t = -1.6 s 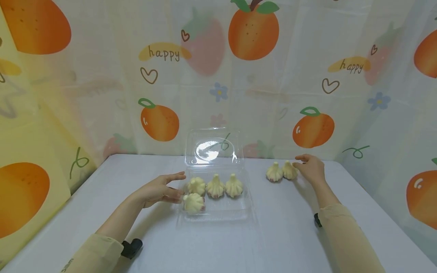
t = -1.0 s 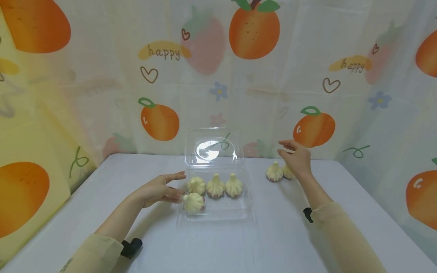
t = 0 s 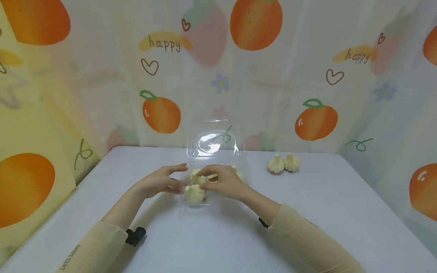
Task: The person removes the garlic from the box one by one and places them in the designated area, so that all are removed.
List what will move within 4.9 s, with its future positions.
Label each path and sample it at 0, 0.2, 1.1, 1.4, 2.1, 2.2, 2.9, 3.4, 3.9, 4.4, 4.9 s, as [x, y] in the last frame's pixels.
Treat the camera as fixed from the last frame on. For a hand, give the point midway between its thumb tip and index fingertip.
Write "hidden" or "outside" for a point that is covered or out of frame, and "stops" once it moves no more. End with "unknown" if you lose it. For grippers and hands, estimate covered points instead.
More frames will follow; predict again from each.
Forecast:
garlic bulb: [195, 194] [195, 194] [194, 194] [194, 195] [195, 193] [195, 192] [199, 184] [202, 176] [218, 160] [243, 145] [268, 139]
right hand: [196, 180] [189, 185] [188, 194] [189, 194] [190, 191] [190, 190] [193, 184] [199, 173] [214, 159] [240, 142] [264, 137]

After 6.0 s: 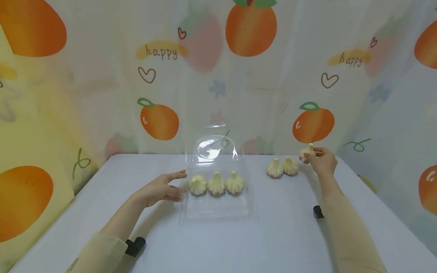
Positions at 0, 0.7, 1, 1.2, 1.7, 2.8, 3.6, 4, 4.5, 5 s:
garlic bulb: [307, 154] [307, 165] [306, 165] stops
right hand: [306, 151] [304, 162] [303, 162] [303, 162] [303, 163] [310, 148] [260, 145] [233, 162] [227, 172] [229, 175]

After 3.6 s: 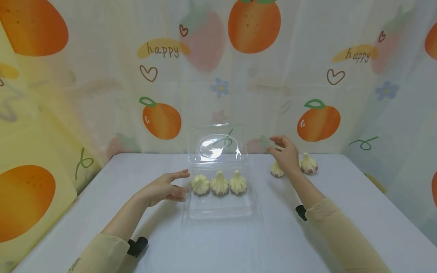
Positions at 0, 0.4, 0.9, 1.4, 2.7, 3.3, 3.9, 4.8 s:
garlic bulb: [238, 183] [238, 183] [238, 183] [238, 184] [237, 181] [237, 173] [251, 166] [277, 173]
right hand: [264, 144] [236, 161] [230, 171] [232, 174] [231, 173] [233, 167] [249, 159] [273, 166]

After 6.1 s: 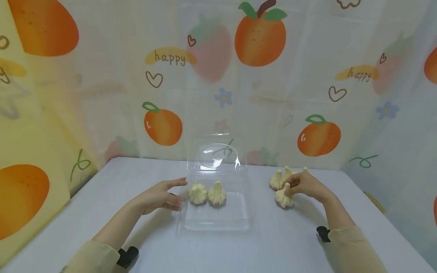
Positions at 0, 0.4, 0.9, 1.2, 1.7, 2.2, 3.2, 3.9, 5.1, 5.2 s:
garlic bulb: [217, 194] [217, 194] [217, 194] [217, 194] [217, 194] [217, 194] [217, 195] [217, 195] [224, 183] [224, 181]
right hand: [278, 189] [278, 189] [276, 183] [272, 171] [244, 171] [222, 178] [211, 187] [212, 189] [220, 177] [222, 176]

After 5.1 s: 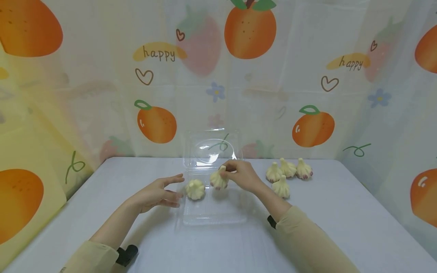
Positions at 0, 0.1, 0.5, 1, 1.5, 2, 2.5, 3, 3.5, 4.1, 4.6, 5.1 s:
garlic bulb: [219, 178] [220, 177] [227, 172] [239, 164] [256, 159] [283, 160] [298, 170] [299, 181] [299, 185] stops
right hand: [216, 173] [217, 171] [224, 167] [237, 157] [253, 152] [281, 154] [294, 162] [296, 174] [295, 178] [295, 180] [293, 175] [289, 156]

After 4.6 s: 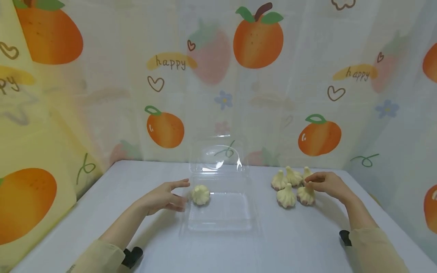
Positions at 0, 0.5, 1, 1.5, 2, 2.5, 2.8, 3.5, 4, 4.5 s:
right hand: [299, 182] [296, 164] [275, 153] [233, 147] [205, 150] [191, 177] [191, 187] [195, 192] [194, 188] [194, 181]

